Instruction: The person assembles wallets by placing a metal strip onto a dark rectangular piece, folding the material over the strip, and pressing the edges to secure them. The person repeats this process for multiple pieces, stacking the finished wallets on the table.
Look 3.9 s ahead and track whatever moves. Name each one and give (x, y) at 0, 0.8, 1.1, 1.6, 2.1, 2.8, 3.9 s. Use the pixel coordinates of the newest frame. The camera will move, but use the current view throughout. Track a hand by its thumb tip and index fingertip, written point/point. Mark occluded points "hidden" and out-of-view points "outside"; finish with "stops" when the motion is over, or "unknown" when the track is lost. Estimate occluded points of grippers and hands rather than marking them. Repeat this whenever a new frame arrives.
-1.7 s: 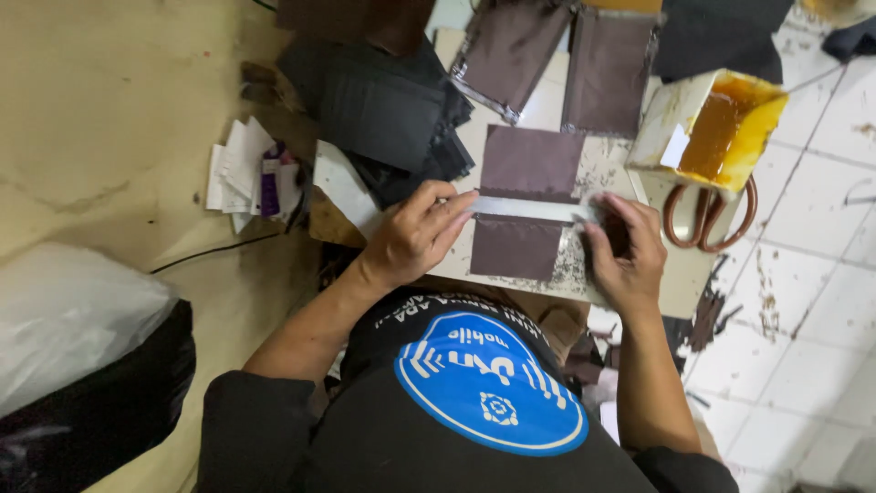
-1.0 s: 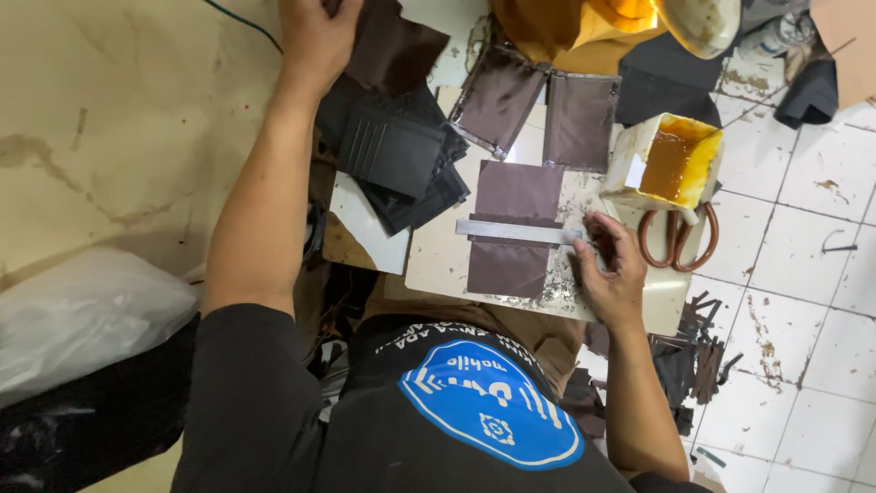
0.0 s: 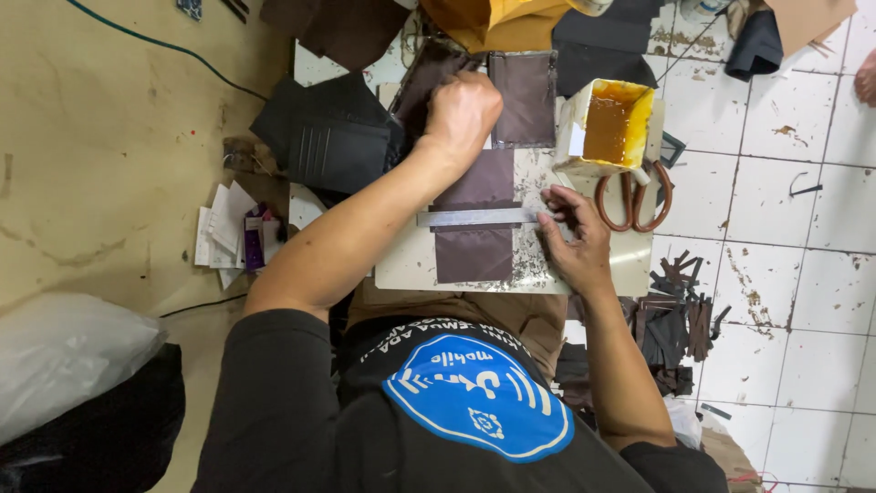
brown card-slot wallet panel: (430, 79) (505, 312) (503, 319) (501, 279) (490, 278) (488, 276) (490, 265)
left hand: (471, 84)/(462, 77) (474, 330)/(489, 317) (460, 320)/(454, 281) (450, 267)/(449, 272) (445, 265)/(440, 270) (445, 262)/(443, 270) (442, 249)/(436, 263)
right hand: (539, 219)/(552, 188) (538, 344)/(553, 321) (569, 349)/(595, 328) (548, 271)/(576, 241) (531, 267)/(544, 242) (530, 263)/(542, 237) (535, 251)/(552, 228)

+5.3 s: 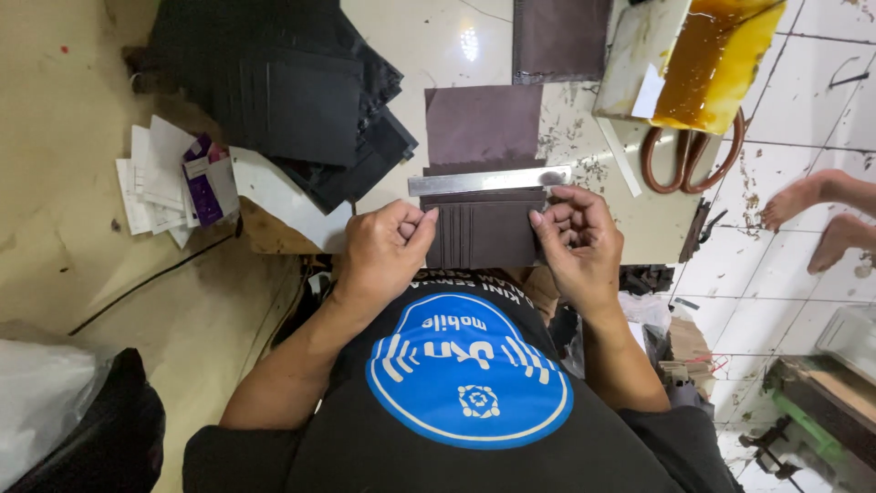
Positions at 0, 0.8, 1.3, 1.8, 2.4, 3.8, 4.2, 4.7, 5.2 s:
steel ruler: (489, 181) (489, 181) (489, 181) (489, 181) (489, 181) (480, 156) (515, 157) (601, 167) (609, 172)
brown fabric wallet lining with dark center strip: (483, 167) (483, 167) (483, 167) (483, 167) (483, 167) (483, 167) (483, 167) (496, 159) (536, 201)
brown card-slot wallet panel: (483, 231) (479, 230) (481, 230) (482, 225) (492, 222) (473, 211) (473, 211) (473, 211) (507, 233)
left hand: (433, 218)/(426, 232) (428, 219)/(421, 236) (432, 218)/(420, 238) (432, 208)/(413, 191) (445, 219)/(440, 188) (410, 154)/(407, 139) (426, 137)/(430, 119) (480, 131)/(488, 114) (517, 184)/(521, 175)
right hand: (535, 214)/(556, 189) (531, 211)/(552, 187) (531, 211)/(553, 188) (531, 203)/(557, 187) (536, 201)/(551, 175) (537, 149)/(553, 104) (575, 180)/(587, 153) (629, 217)/(649, 203) (608, 212)/(623, 197)

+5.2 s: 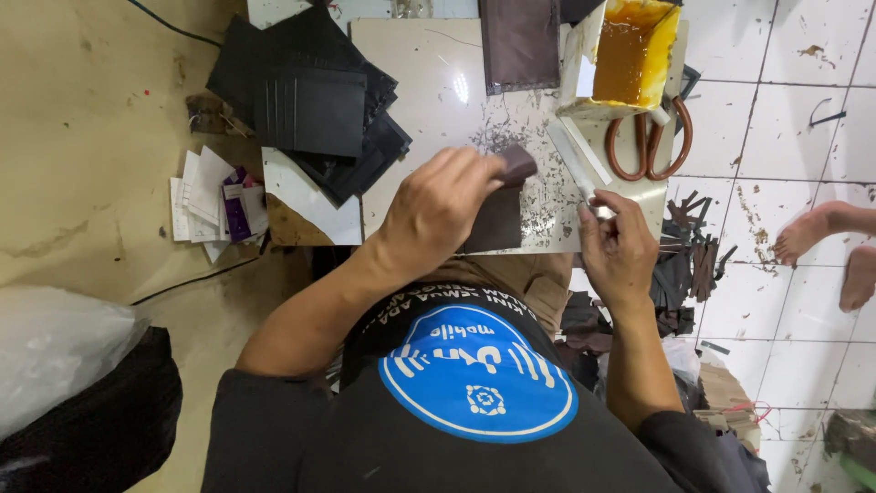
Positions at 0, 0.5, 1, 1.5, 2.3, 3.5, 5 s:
brown fabric wallet lining with dark center strip: (506, 173) (564, 217) (523, 216) (432, 252) (432, 262) (440, 253) (650, 273)
brown card-slot wallet panel: (493, 223) (480, 205) (466, 184) (451, 203) (444, 213) (456, 206) (698, 257)
left hand: (496, 175)/(499, 168) (533, 232)/(542, 232) (509, 245)/(519, 241) (444, 276)/(441, 245) (427, 237)/(420, 206) (419, 200)/(406, 153) (522, 197)/(526, 171)
right hand: (585, 206)/(596, 191) (584, 207)/(588, 191) (574, 203)/(584, 185) (472, 210)/(498, 146) (425, 157)/(434, 91) (581, 241)/(488, 120) (714, 286)/(735, 281)

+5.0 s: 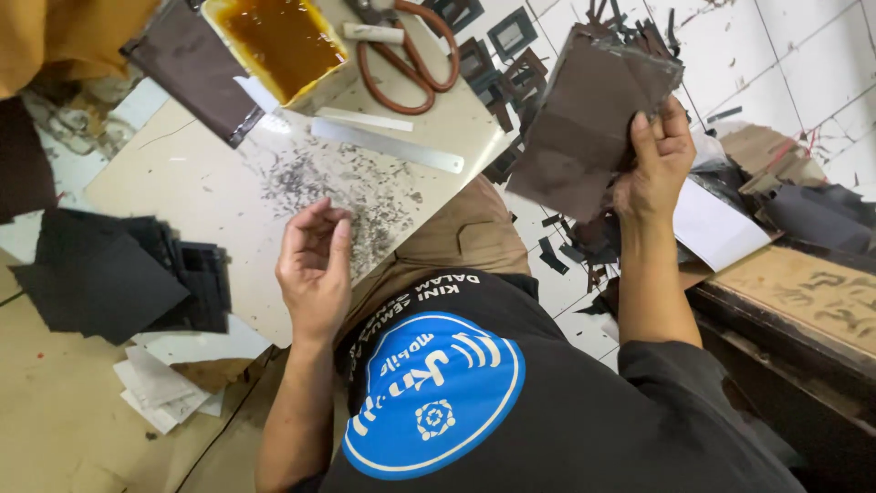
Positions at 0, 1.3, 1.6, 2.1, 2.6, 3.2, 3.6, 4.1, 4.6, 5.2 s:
steel ruler: (387, 144) (387, 144) (387, 144) (387, 144) (398, 164) (374, 169) (401, 176) (423, 166) (431, 168) (402, 175)
brown fabric wallet lining with dark center strip: (582, 141) (575, 198) (575, 198) (575, 198) hidden hidden hidden hidden hidden hidden
brown card-slot wallet panel: (612, 93) (604, 183) (604, 183) hidden hidden hidden hidden hidden hidden hidden
brown fabric wallet lining with dark center strip: (19, 162) (19, 162) (19, 162) (19, 162) (19, 162) (37, 134) outside (322, 236) (320, 245) (310, 245)
left hand: (348, 224)/(330, 200) (342, 208)/(318, 189) (341, 210)/(319, 190) (292, 245)/(273, 231) (91, 307)/(58, 296) (3, 170)/(20, 184) outside (279, 242)/(267, 239) (327, 252)/(305, 229) (323, 257)/(298, 226)
right hand: (642, 115)/(664, 90) (598, 201)/(598, 203) (602, 190)/(592, 195) (470, 165)/(476, 120) (455, 199)/(432, 164) (444, 190)/(415, 155) (469, 180)/(467, 152) (473, 180)/(475, 139) (485, 179)/(476, 143) (452, 172)/(448, 143)

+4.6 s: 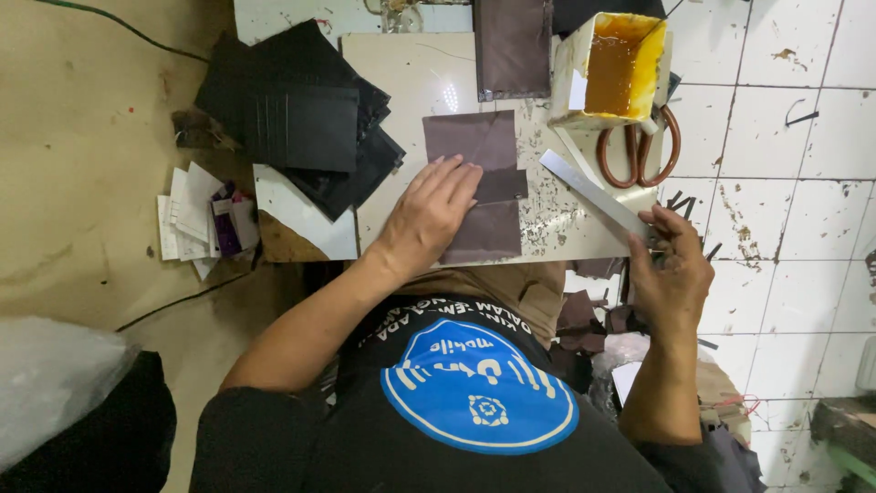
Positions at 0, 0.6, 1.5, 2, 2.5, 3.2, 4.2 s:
steel ruler: (598, 199) (595, 186) (493, 187) (488, 187) (484, 189) (487, 191) (497, 187)
brown card-slot wallet panel: (515, 47) (515, 47) (515, 47) (515, 47) (515, 47) (515, 47) (530, 63)
left hand: (478, 196)/(483, 165) (472, 196)/(486, 159) (438, 198)/(434, 174) (433, 198)/(430, 171) (431, 198)/(429, 173) (430, 205)/(426, 183) (486, 70)/(503, 50)
right hand: (632, 235)/(660, 206) (634, 212)/(674, 190) (541, 193)/(559, 162) (540, 192)/(557, 165) (536, 193)/(553, 165) (535, 197)/(552, 167) (549, 216)/(592, 166)

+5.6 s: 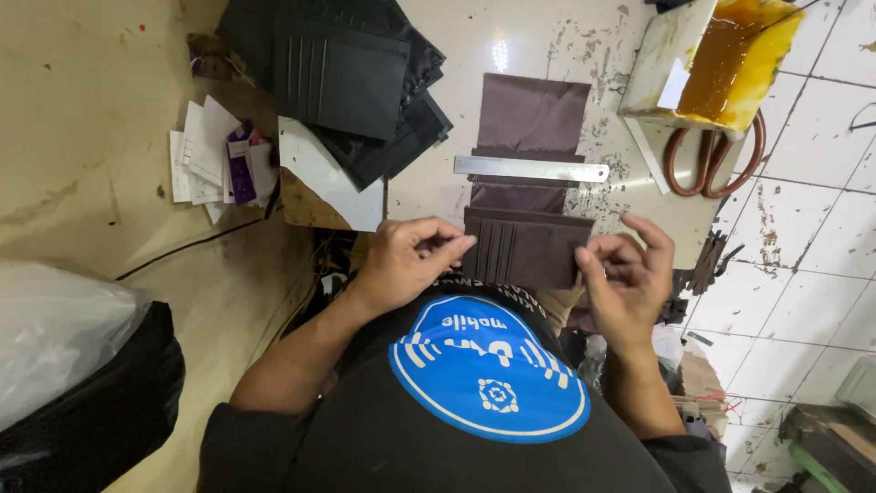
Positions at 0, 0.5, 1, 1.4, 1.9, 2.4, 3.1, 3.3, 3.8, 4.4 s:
brown card-slot wallet panel: (527, 248) (520, 227) (520, 226) (517, 225) (519, 219) stops
left hand: (467, 239)/(464, 243) (470, 211)/(458, 225) (470, 213)/(458, 223) (471, 213)/(459, 223) (470, 209)/(458, 224) (470, 210)/(458, 223) (470, 211)/(451, 215) (474, 210)/(461, 198) (469, 208)/(473, 187) (475, 204)/(474, 179)
right hand: (584, 249)/(631, 215) (577, 219)/(619, 189) (575, 221)/(618, 192) (573, 220)/(616, 191) (569, 215)/(609, 186) (568, 212)/(608, 184) (563, 211)/(605, 178) (562, 211)/(606, 179) (563, 208)/(598, 180) (595, 177)/(606, 136)

